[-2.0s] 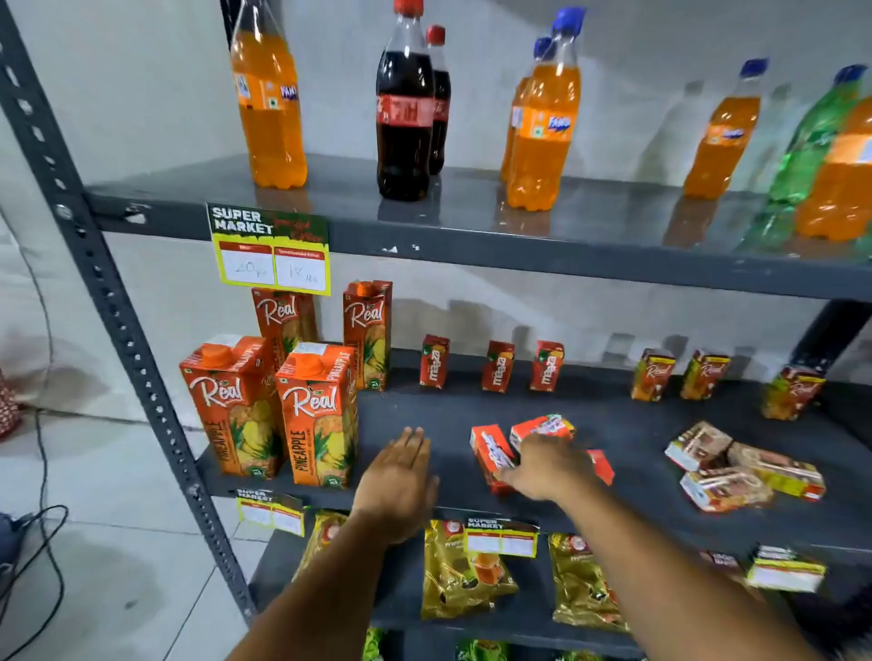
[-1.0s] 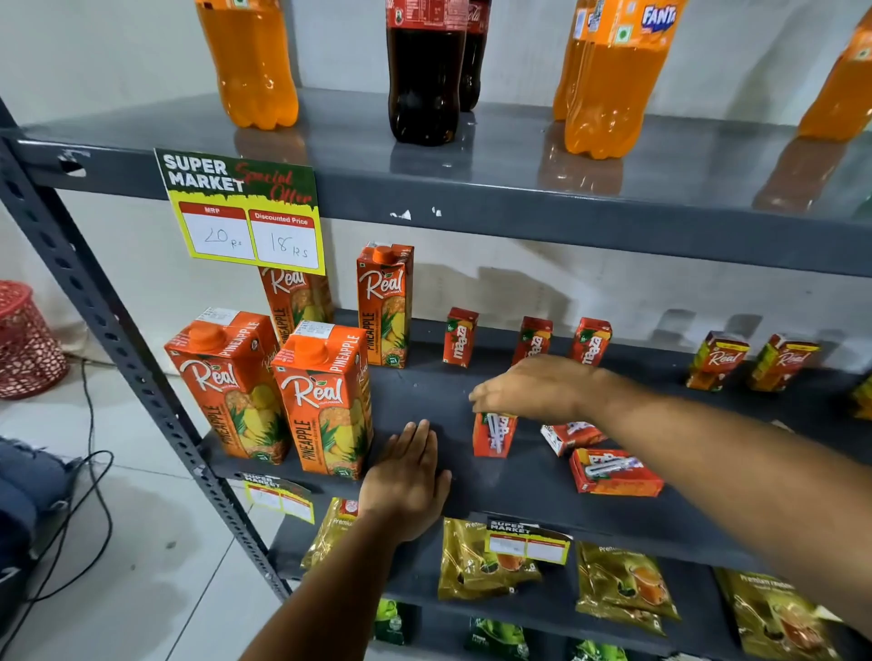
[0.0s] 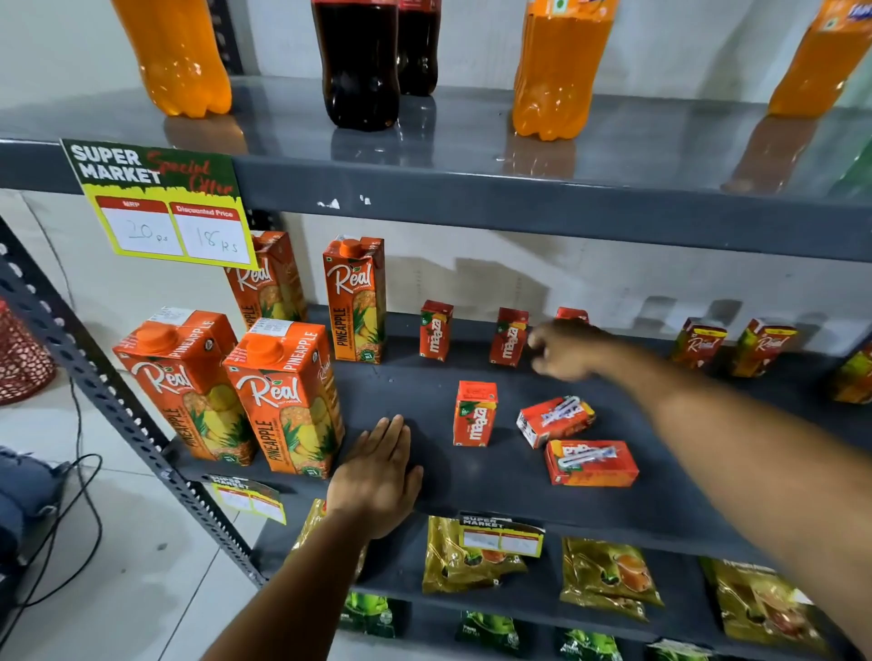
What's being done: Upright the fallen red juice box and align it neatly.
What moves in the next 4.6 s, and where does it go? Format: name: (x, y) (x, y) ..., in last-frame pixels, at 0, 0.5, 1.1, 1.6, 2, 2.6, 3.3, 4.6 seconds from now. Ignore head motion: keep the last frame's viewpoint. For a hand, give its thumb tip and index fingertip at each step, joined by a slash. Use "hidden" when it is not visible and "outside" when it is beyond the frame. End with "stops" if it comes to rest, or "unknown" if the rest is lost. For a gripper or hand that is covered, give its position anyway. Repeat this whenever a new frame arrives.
small red Maaza juice box: (591, 462) (591, 462) (591, 462) (591, 462) (595, 463) (627, 438) (626, 412) (621, 415)
left hand: (420, 465)/(404, 420) (420, 466)/(403, 426) (420, 464)/(403, 422) (420, 464)/(403, 420) (419, 465)/(403, 421) (421, 465)/(403, 423) (421, 464)/(405, 420) (523, 536)/(513, 498)
right hand: (531, 365)/(534, 356) (584, 423)/(561, 392) (531, 381)/(542, 390) (515, 379)/(562, 377) (622, 495)/(601, 444) (653, 442)/(631, 410) (606, 421)/(640, 393) (768, 430)/(747, 363)

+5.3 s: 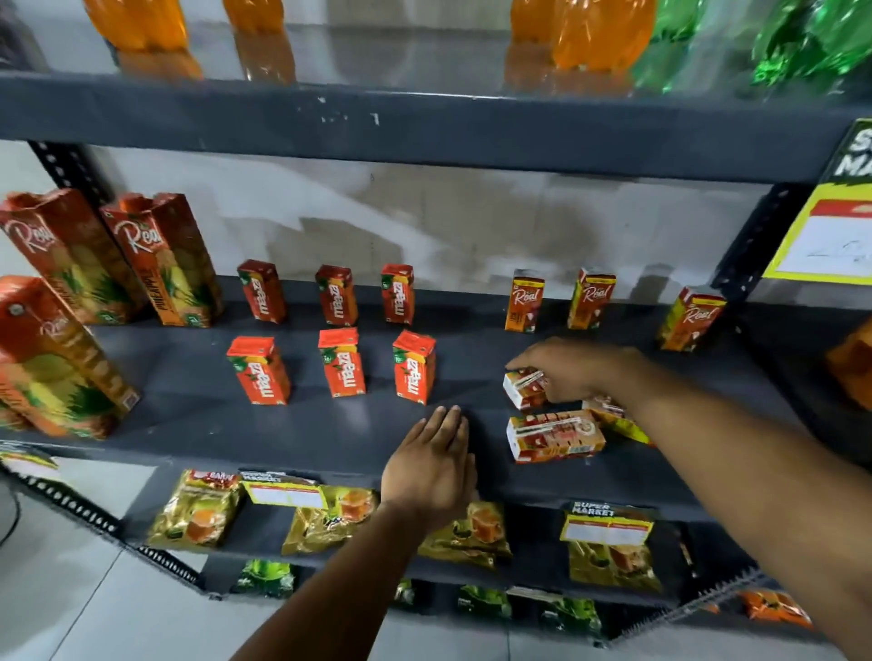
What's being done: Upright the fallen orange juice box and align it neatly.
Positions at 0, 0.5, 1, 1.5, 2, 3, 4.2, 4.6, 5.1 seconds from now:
small orange Real juice box: (529, 387) (523, 361) (539, 360) (533, 377) stops
small orange Real juice box: (617, 418) (617, 418) (617, 418) (617, 418) (620, 412) (628, 381) (632, 375) stops
small orange Real juice box: (555, 436) (555, 436) (555, 436) (555, 436) (555, 436) (555, 436) (738, 445) (711, 382) (715, 395)
right hand: (548, 396)/(513, 378) (531, 390)/(526, 352) (511, 356)/(569, 323) (539, 365)/(514, 348) (641, 451)/(626, 395) (629, 376)/(638, 344) (761, 488)/(748, 449) (674, 405)/(723, 407) (704, 366)/(763, 354)

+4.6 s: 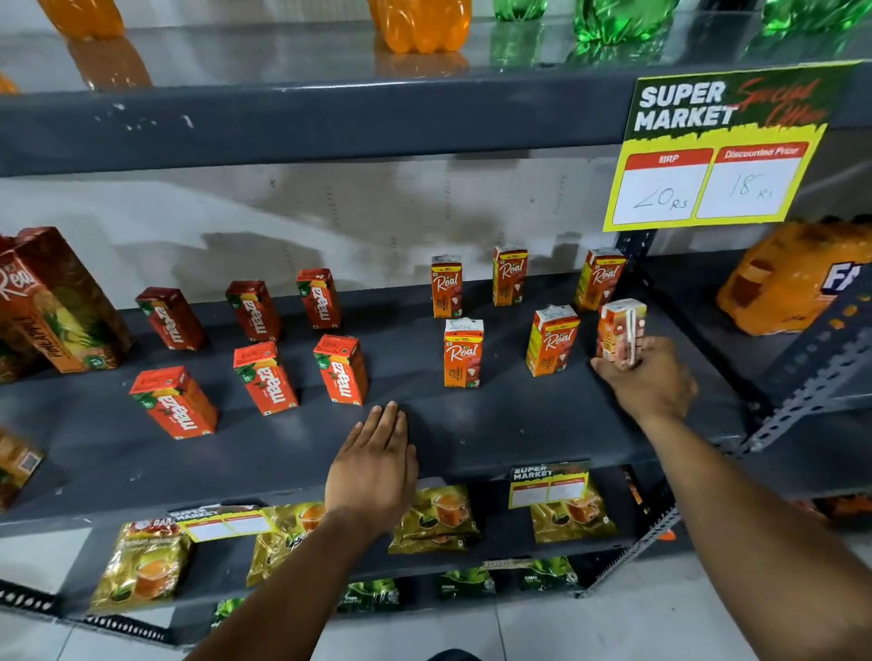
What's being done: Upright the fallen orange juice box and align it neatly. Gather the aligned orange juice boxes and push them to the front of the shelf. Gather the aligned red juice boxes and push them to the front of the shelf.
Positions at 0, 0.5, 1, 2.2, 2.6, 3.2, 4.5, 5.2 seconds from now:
small red Maaza juice box: (174, 402) (174, 402) (174, 402) (174, 402) (174, 402) (174, 402) (174, 402) (222, 386)
small orange Real juice box: (463, 353) (463, 353) (463, 353) (513, 342) (513, 369) (526, 398) (536, 404) (536, 404)
small orange Real juice box: (552, 341) (552, 341) (552, 341) (551, 339) (554, 368) (568, 396) (580, 399) (580, 399)
small orange Real juice box: (620, 334) (623, 345) (615, 350) (586, 335) (593, 367) (608, 393) (621, 395) (621, 395)
left hand: (410, 442)/(397, 411) (410, 444)/(397, 412) (411, 445)/(399, 409) (532, 379)/(511, 343) (543, 406)/(520, 372) (568, 440)/(528, 403) (103, 463)/(17, 460) (250, 420)/(234, 378)
right hand: (592, 361)/(635, 355) (608, 321)/(658, 301) (639, 326)/(591, 310) (590, 365)/(586, 345) (581, 411)/(575, 381) (585, 445)/(582, 400) (449, 515)/(440, 478) (319, 408)/(325, 380)

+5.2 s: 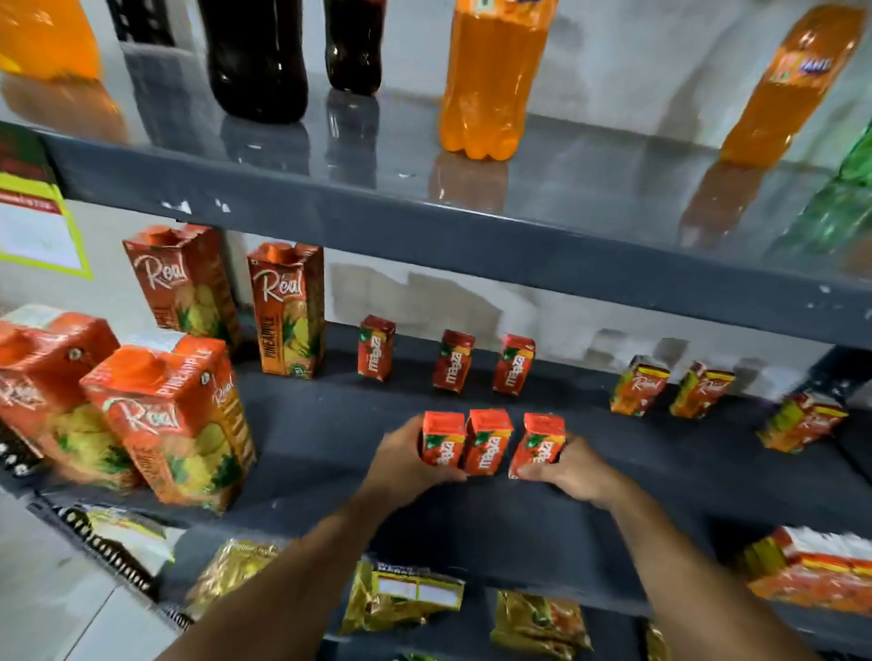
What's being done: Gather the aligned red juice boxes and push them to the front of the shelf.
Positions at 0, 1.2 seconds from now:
small red Maaza juice box: (443, 440) (422, 496)
small red Maaza juice box: (486, 442) (464, 507)
small red Maaza juice box: (538, 446) (509, 516)
left hand: (464, 484)/(446, 431) (436, 553)/(429, 489)
right hand: (515, 484)/(518, 454) (460, 560)/(478, 524)

